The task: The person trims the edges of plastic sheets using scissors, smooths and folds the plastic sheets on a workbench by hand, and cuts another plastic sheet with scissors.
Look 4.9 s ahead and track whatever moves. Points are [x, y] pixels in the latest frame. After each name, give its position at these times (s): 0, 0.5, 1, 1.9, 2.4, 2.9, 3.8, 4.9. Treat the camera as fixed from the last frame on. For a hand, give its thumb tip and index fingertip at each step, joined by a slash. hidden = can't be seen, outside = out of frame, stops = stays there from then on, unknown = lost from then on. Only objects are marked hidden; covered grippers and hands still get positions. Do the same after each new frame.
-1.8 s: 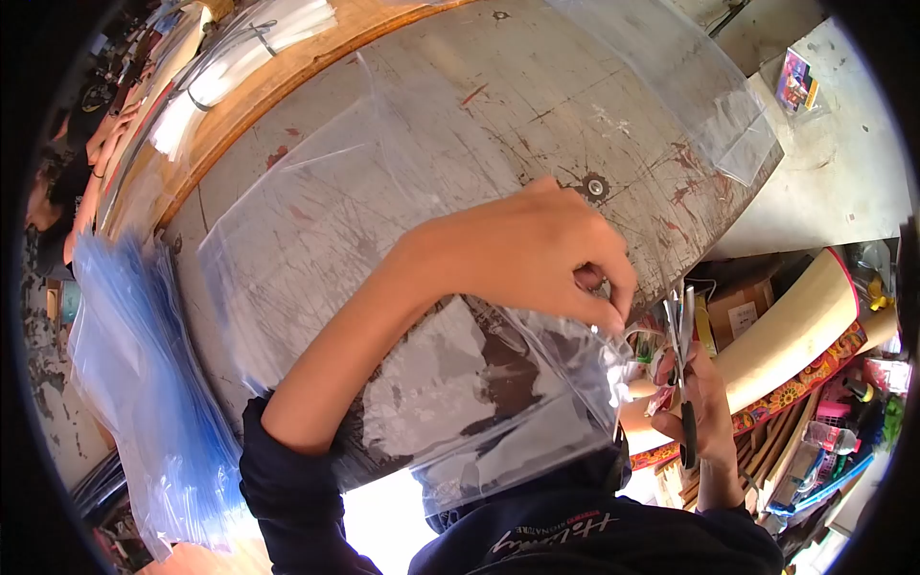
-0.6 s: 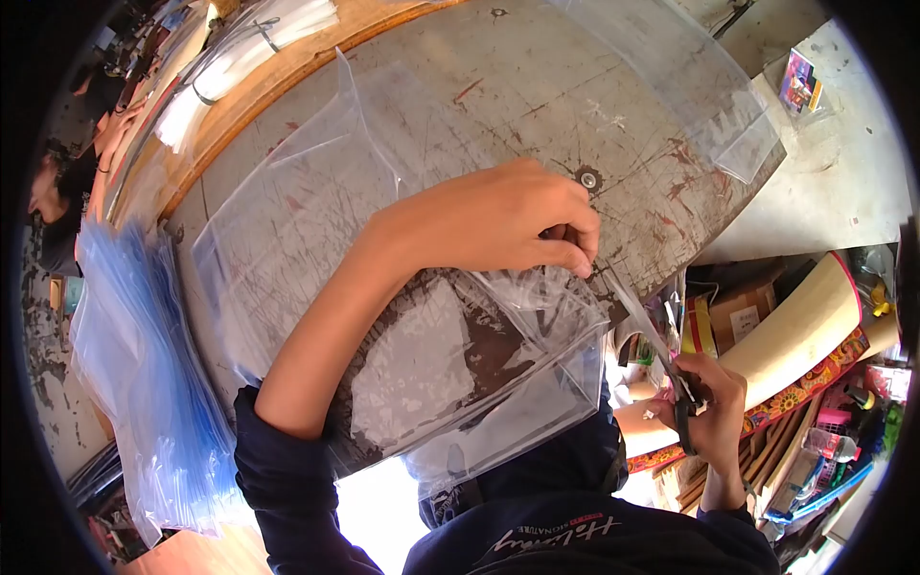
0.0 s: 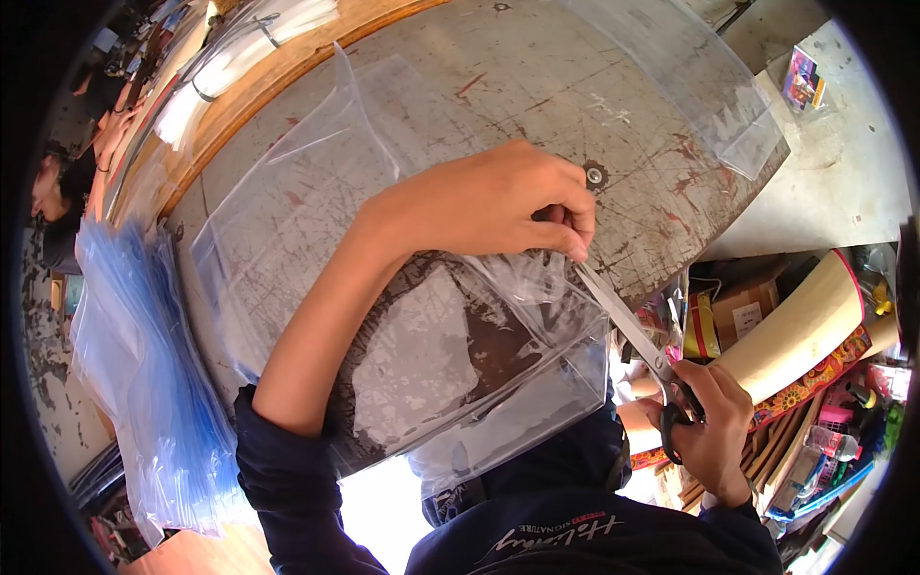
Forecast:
black-handled metal scissors: [655, 361] [652, 356] [654, 354] [650, 346] [639, 332] [639, 328] [633, 315] [633, 313]
clear plastic sheet: [402, 295] [400, 296] [397, 295] [391, 292] [387, 290] [386, 293] [382, 290] [378, 288]
left hand: [581, 256]/[573, 245] [581, 253]/[571, 243] [584, 246]/[574, 236] [549, 226]/[543, 216] [556, 215]/[553, 210] [559, 216]/[556, 211] [531, 199]/[527, 190] [511, 181]/[508, 173]
right hand: [644, 406]/[674, 375] [638, 408]/[672, 369] [634, 412]/[664, 369] [630, 404]/[660, 363] [618, 383]/[653, 343] [621, 379]/[657, 339] [612, 376]/[648, 330] [613, 374]/[654, 332]

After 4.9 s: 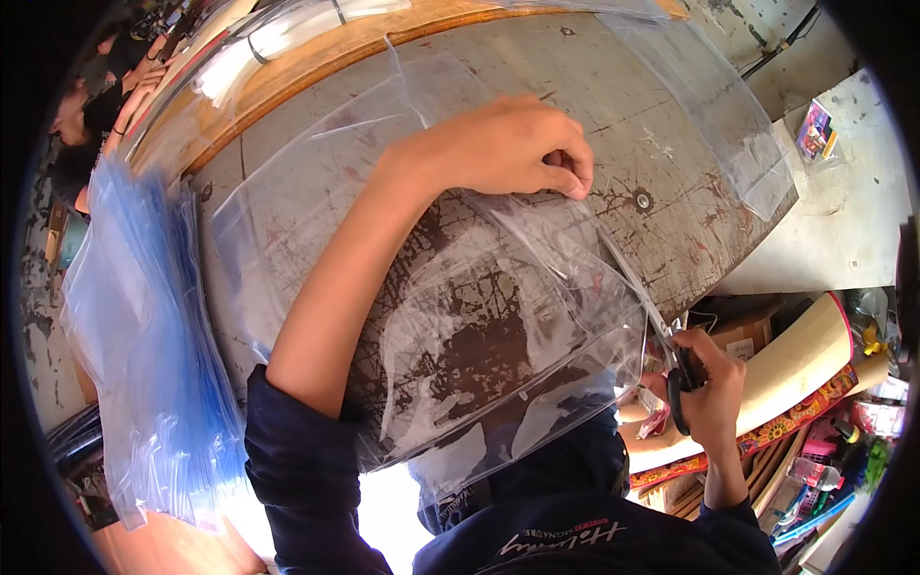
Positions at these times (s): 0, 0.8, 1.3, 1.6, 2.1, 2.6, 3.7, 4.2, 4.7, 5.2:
black-handled metal scissors: [661, 328] [656, 309] [656, 308] [657, 308] [652, 302] [667, 296] [732, 207] stops
clear plastic sheet: [431, 279] [427, 279] [423, 280] [422, 281] [419, 282] [420, 283] [437, 270] [436, 272] [426, 280] [369, 268]
left hand: [578, 195]/[572, 187] [578, 197]/[573, 192] [563, 181]/[559, 173] [565, 178]/[559, 173] [568, 181]/[562, 175] [573, 192]/[569, 182] [563, 187]/[567, 177] [541, 143]/[541, 124] [547, 233]/[528, 213] [535, 297]/[561, 242]
right hand: [638, 383]/[676, 347] [637, 360]/[677, 329] [644, 355]/[678, 329] [649, 352]/[683, 327] [670, 357]/[676, 322] [686, 350]/[691, 311] [603, 237]/[616, 223] [589, 258]/[607, 262] [594, 209]/[595, 186] [594, 212]/[589, 189]

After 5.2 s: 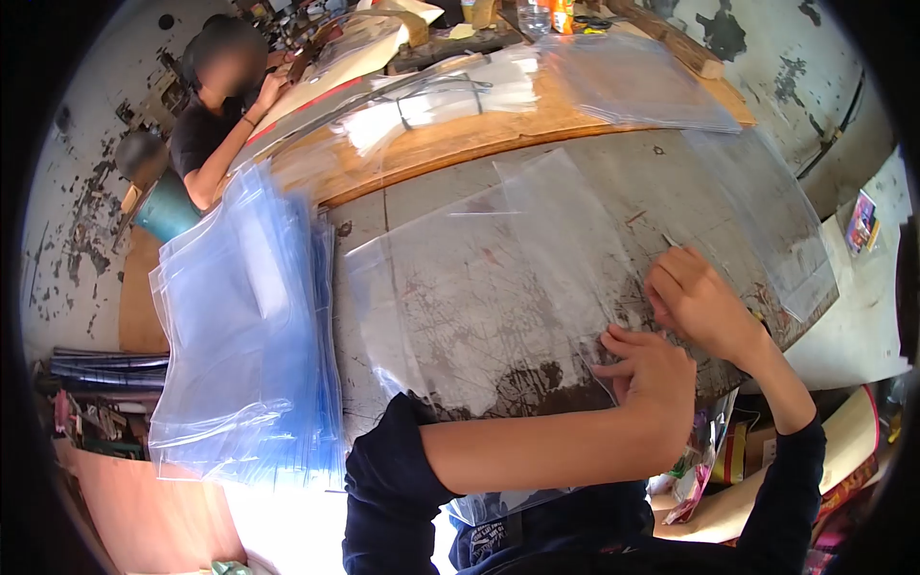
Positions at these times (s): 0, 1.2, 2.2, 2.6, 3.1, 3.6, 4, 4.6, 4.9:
black-handled metal scissors: [673, 244] [673, 244] [673, 244] [732, 326] [732, 405] [700, 444] stops
clear plastic sheet: [489, 331] [547, 329] [574, 346] [552, 382] [554, 367] [550, 356] stops
left hand: [611, 373]/[635, 334] [630, 190]/[624, 167] [655, 291]/[648, 274] [667, 329]/[652, 324] [680, 339]/[665, 342] [679, 340]/[664, 338] [679, 336]/[667, 340] stops
right hand: [663, 313]/[662, 297] [635, 235]/[618, 234] [684, 303]/[666, 293] [742, 366]/[749, 332] [722, 471]/[720, 430] [672, 488]/[680, 476] [666, 482]/[678, 470] stops

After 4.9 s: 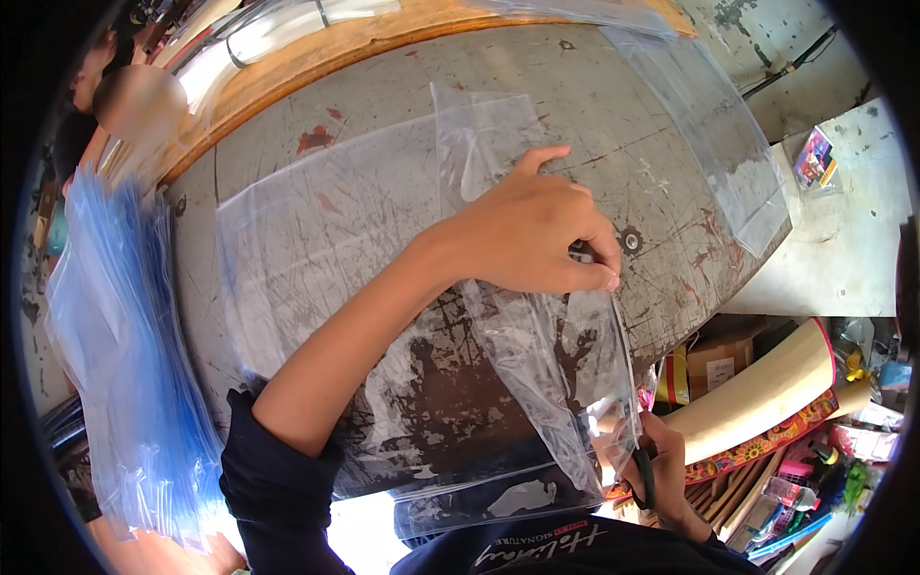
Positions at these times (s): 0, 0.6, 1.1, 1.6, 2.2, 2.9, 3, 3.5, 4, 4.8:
black-handled metal scissors: [634, 405] [629, 409] [629, 396] [628, 394] [628, 392] [630, 393] [628, 391] [631, 385] stops
left hand: [602, 278]/[588, 290] [608, 284]/[597, 291] [610, 267]/[623, 273] [610, 270]/[628, 270] [613, 266]/[626, 271] [602, 252]/[624, 253] [590, 245]/[621, 246] [589, 247]/[617, 244] [591, 258]/[588, 244] [592, 248]/[583, 244]
right hand: [602, 453]/[614, 437] [603, 461]/[614, 442] [603, 448]/[614, 432] [604, 443]/[612, 432] [600, 438]/[609, 425] [605, 444]/[615, 427] [604, 442]/[614, 425] [605, 428]/[618, 413] stops

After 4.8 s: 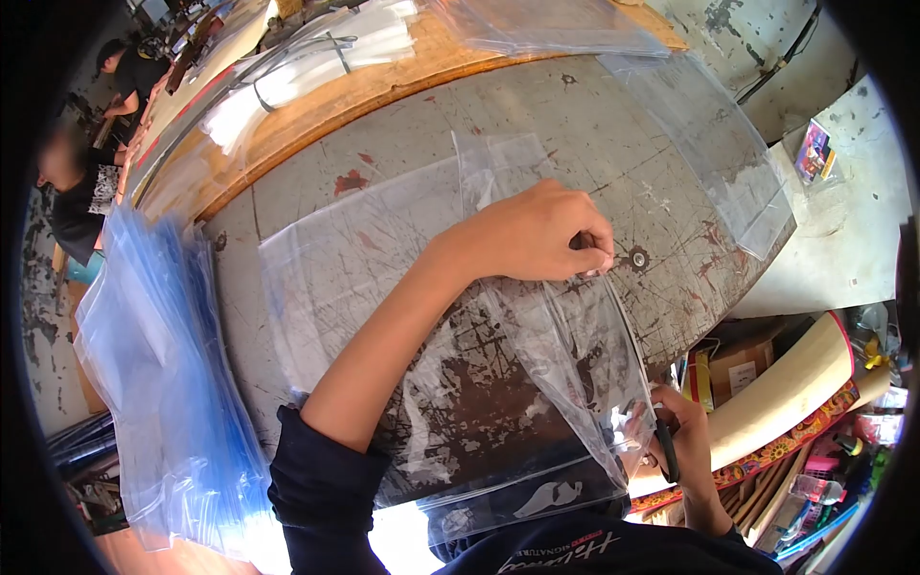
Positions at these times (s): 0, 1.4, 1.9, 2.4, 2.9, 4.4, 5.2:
black-handled metal scissors: [648, 388] [646, 378] [648, 381] [646, 377] [647, 367] [651, 390] [648, 379]
clear plastic sheet: [454, 331] [452, 329] [453, 331] [447, 333] [445, 354] [460, 352] [453, 351]
left hand: [601, 269]/[594, 265] [607, 256]/[598, 263] [595, 252]/[596, 257] [594, 262]/[584, 249] [591, 256]/[582, 237] [609, 242]/[612, 245] [609, 245]/[608, 251]

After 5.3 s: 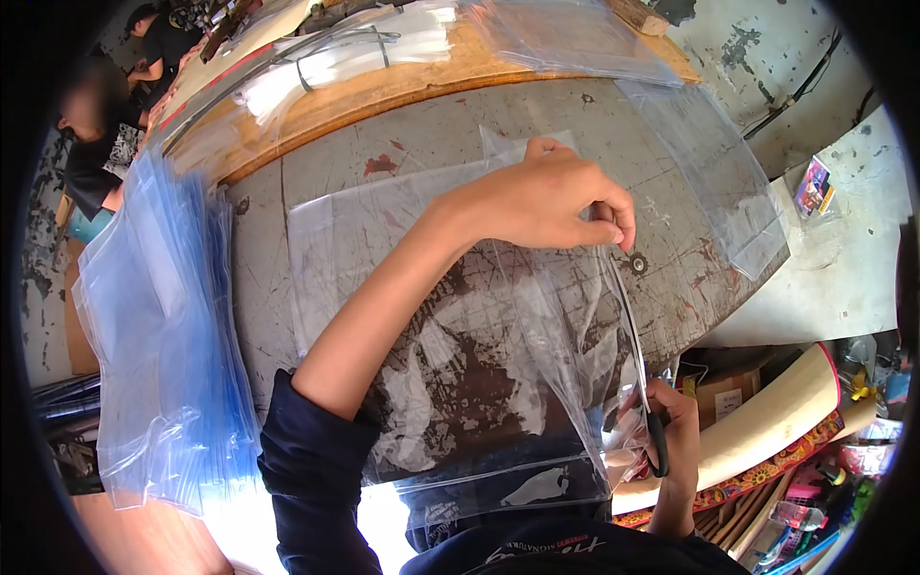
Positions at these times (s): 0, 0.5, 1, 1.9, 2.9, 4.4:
left hand: [614, 242]/[613, 248] [617, 239]/[616, 246] [612, 237]/[611, 243] [613, 236]/[613, 242] [609, 227]/[615, 232] [610, 229]/[602, 222]
right hand: [615, 418]/[627, 404] [628, 427]/[639, 411] [618, 414]/[631, 400] [628, 411]/[640, 401] [610, 406]/[622, 397] [608, 401]/[619, 394]

